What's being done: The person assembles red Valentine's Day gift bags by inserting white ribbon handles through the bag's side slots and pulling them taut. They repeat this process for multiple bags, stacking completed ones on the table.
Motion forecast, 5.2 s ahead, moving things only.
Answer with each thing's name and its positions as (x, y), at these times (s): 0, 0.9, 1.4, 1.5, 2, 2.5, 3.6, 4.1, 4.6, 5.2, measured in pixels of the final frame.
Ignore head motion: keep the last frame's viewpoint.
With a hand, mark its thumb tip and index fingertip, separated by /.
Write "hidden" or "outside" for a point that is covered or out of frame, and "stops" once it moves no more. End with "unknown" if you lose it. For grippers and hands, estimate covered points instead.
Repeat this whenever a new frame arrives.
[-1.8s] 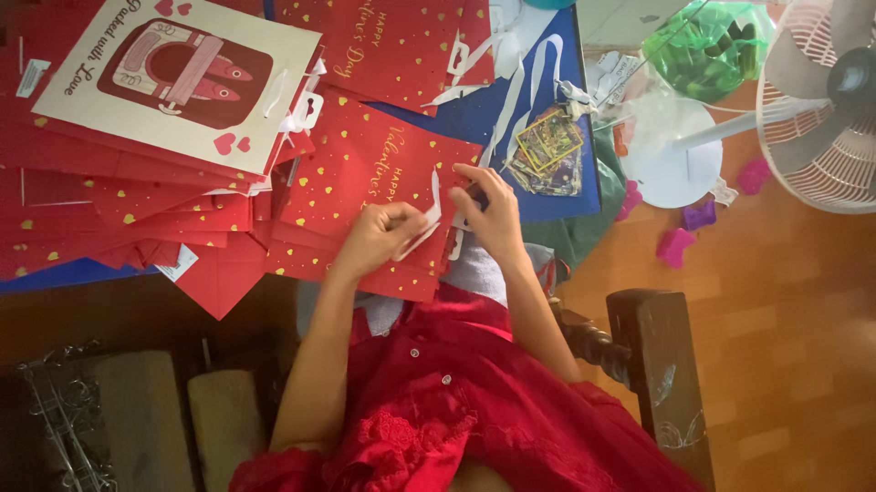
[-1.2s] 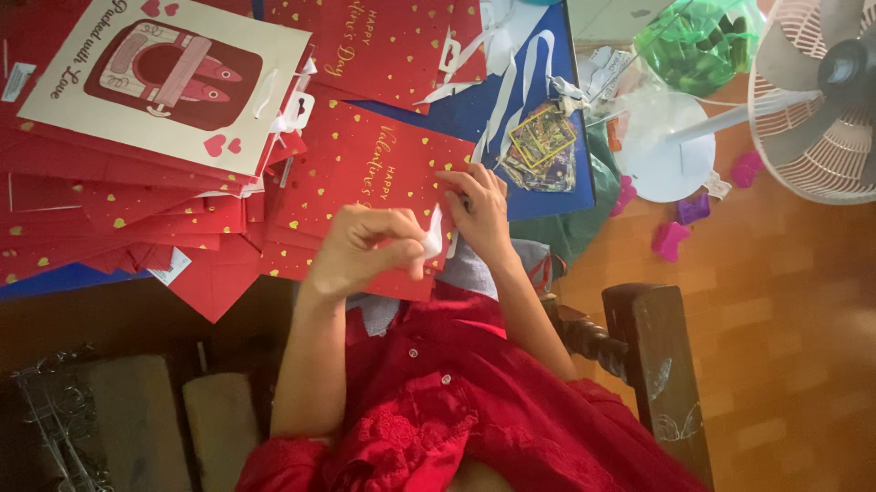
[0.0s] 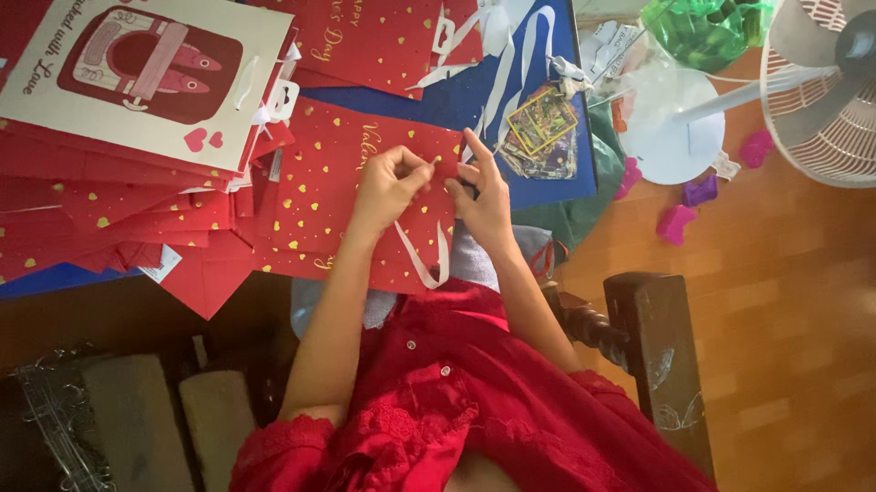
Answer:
red Valentine's gift bag: (363, 195) (308, 205) (299, 206) (291, 204) (277, 198) (276, 199) (259, 177) (254, 175) stops
white ribbon handle: (427, 273) (387, 285) (376, 283) (371, 282) (352, 266) (349, 258) (382, 166) (381, 166) (353, 180) (387, 166)
left hand: (430, 166)/(427, 172) (393, 180)/(389, 186) (398, 171)/(387, 183) (401, 174)/(380, 187) (386, 172)/(367, 175) (383, 172)/(366, 179) (372, 173)/(359, 183) (366, 171)/(355, 180) stops
right hand: (448, 185)/(471, 130) (418, 193)/(407, 171) (410, 179)/(409, 169) (408, 180)/(404, 168) (414, 163)/(414, 158) (389, 181)/(389, 170) (394, 167)/(396, 145) (413, 153)/(412, 145) (379, 175)/(376, 162) (408, 164)/(393, 154)

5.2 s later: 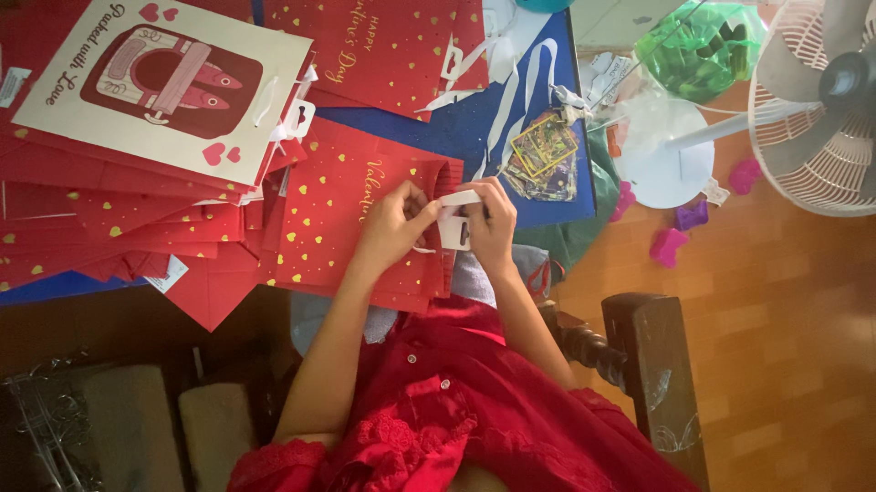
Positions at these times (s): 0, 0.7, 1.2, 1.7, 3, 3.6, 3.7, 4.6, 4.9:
red Valentine's gift bag: (363, 209) (359, 208) (358, 209) (353, 221) (432, 190) (139, 151) stops
red Valentine's gift bag: (370, 49) (370, 49) (370, 49) (370, 49) (370, 49) (370, 49) (370, 49) (382, 79) (413, 111)
white ribbon handle: (456, 200) (481, 190) (469, 179) (432, 213) (502, 218) (232, 135) stops
left hand: (438, 204)/(426, 209) (424, 201)/(421, 216) (417, 206)/(416, 222) (398, 221)/(387, 236) (380, 337)/(375, 342) (325, 326)/(319, 329) (352, 283)/(347, 289) (407, 243)/(402, 249) (437, 264)/(435, 265)
right hand: (471, 198)/(461, 190) (515, 184)/(504, 170) (492, 179)/(477, 164) (439, 231)/(420, 207) (486, 303)/(537, 246) (318, 237)/(310, 201) (356, 220)/(348, 197) (450, 120)/(445, 113) (511, 206)/(494, 194)

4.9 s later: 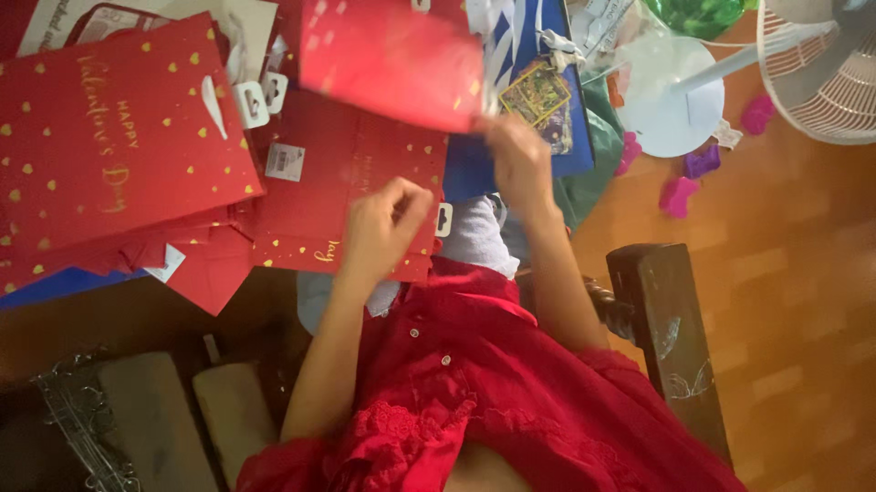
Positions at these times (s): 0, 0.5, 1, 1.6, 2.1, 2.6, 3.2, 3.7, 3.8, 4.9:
red Valentine's gift bag: (394, 57) (374, 152) (373, 145) (371, 157) (373, 150) stops
white ribbon handle: hidden hidden (534, 115) (520, 128) (522, 135) (525, 122) (500, 122) (415, 187) (415, 190) (416, 170)
left hand: (427, 197)/(426, 201) (445, 178)/(435, 187) (455, 188)/(434, 183) (423, 187)/(423, 189) (431, 182)/(433, 183) (426, 174)/(427, 170) (431, 177)/(434, 174) (386, 152)/(398, 162) (397, 157)/(410, 163) (423, 158)/(422, 163)
right hand: (497, 137)/(478, 124) (478, 216)/(462, 210) (540, 153)/(546, 158) (445, 181)/(450, 174) (443, 185)/(447, 178) (442, 177)/(445, 168) (445, 180)/(447, 171) (448, 185)/(442, 165) (450, 184)/(441, 161) (446, 178)/(445, 167)

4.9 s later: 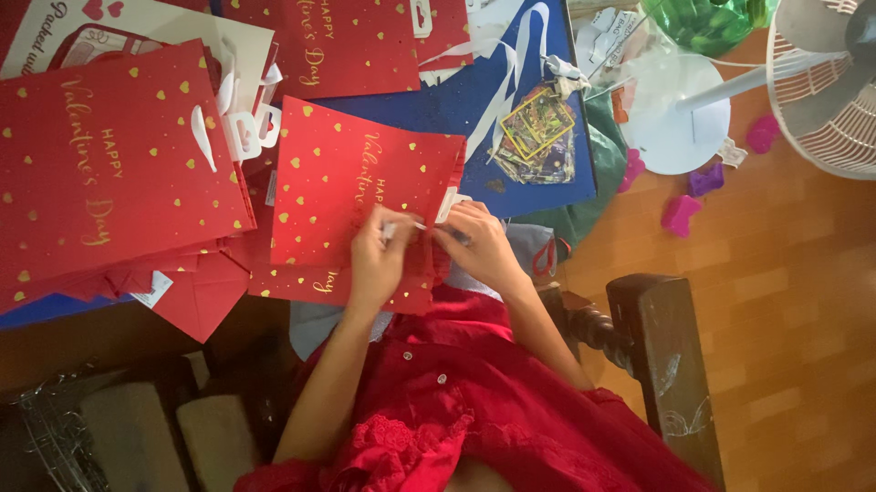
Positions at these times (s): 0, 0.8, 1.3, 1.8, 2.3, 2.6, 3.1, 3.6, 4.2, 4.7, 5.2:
red Valentine's gift bag: (364, 191) (366, 199) (359, 204) (357, 205) (362, 199) (364, 199) (362, 200) (355, 227) (349, 230) stops
white ribbon handle: (404, 228) (410, 256) (411, 248) (407, 196) (421, 220) (424, 244) (425, 244) (414, 259) (414, 261) (410, 259) (406, 266)
left hand: (411, 216)/(411, 220) (385, 222)/(407, 243) (413, 190)/(396, 163) (389, 154)/(384, 135) (425, 169)/(420, 168) (429, 194)/(426, 191) (433, 199)/(433, 192) (421, 205)/(415, 204) (426, 197)/(409, 202) (420, 198)/(404, 202) (419, 198)/(407, 205)
right hand: (435, 235)/(434, 224) (440, 227)/(446, 202) (443, 215)/(445, 196) (443, 211)/(444, 193) (446, 211)/(448, 191) (445, 212)/(456, 173) (450, 221)/(449, 185) (444, 208)/(434, 194) (434, 206)/(433, 197) (428, 203)/(426, 189) (430, 197)/(426, 186)

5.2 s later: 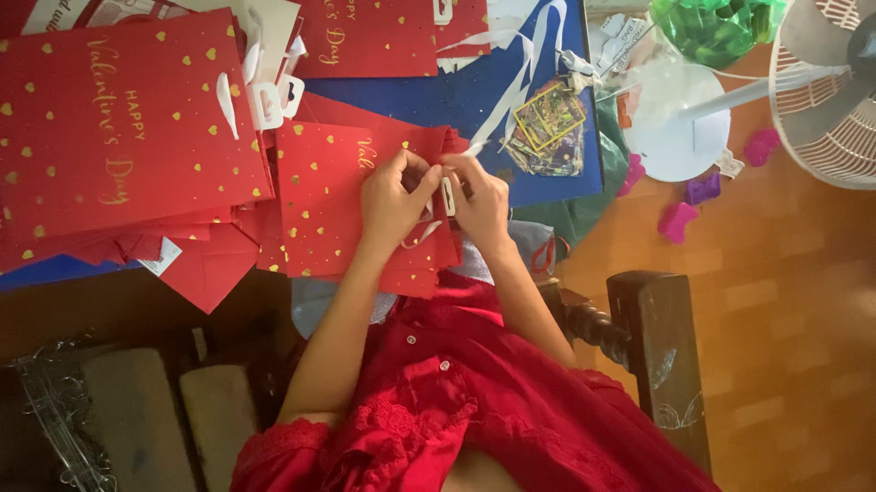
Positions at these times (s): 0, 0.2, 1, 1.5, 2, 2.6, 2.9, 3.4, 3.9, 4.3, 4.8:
red Valentine's gift bag: (365, 198) (365, 199) (365, 199) (362, 206) (355, 225) (360, 236) (361, 244) (341, 239) (409, 177) (373, 226) (364, 221)
white ribbon handle: (422, 235) (421, 235) (447, 167) (461, 168) (443, 187) (410, 221) (421, 225) (418, 256) hidden hidden hidden
left hand: (439, 168)/(426, 175) (439, 168)/(427, 174) (436, 168)/(424, 176) (424, 172)/(416, 182) (427, 196)/(417, 204) (401, 219)/(389, 229) (421, 225)/(404, 233) (432, 287)/(431, 278) (401, 254)/(399, 253) (474, 224)/(440, 215) (447, 222)/(423, 210)
right hand: (448, 169)/(445, 158) (445, 176)/(445, 165) (462, 164)/(463, 160) (506, 158)/(502, 158) (438, 209)/(432, 197) (481, 238)/(468, 220) (446, 243)/(462, 214) (462, 233)/(453, 229) (528, 195)/(529, 196) (485, 217)/(478, 202) (503, 202)/(489, 192)

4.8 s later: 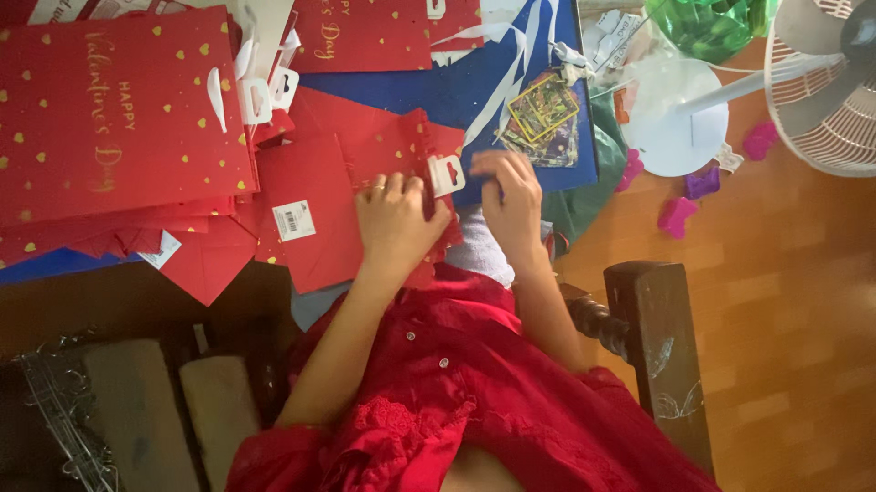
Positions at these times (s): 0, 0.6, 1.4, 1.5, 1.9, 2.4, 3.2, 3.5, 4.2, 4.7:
white ribbon handle: (493, 107) (497, 102) (477, 146) (478, 146) (480, 147) (477, 150) (405, 202) (414, 197) (402, 200) (407, 210)
left hand: (439, 203)/(415, 191) (413, 188)/(397, 195) (424, 225)/(404, 216) (426, 227)/(405, 215) (422, 225)/(411, 219) (412, 223)/(410, 217) (392, 184)/(391, 185) (427, 214)/(413, 189) (395, 187)/(395, 186) (424, 208)/(419, 207)
right hand: (494, 181)/(480, 170) (481, 137)/(481, 129) (426, 221)/(417, 212) (429, 222)/(429, 217) (436, 223)/(436, 222) (433, 225)/(430, 217) (434, 223)/(434, 214) stops

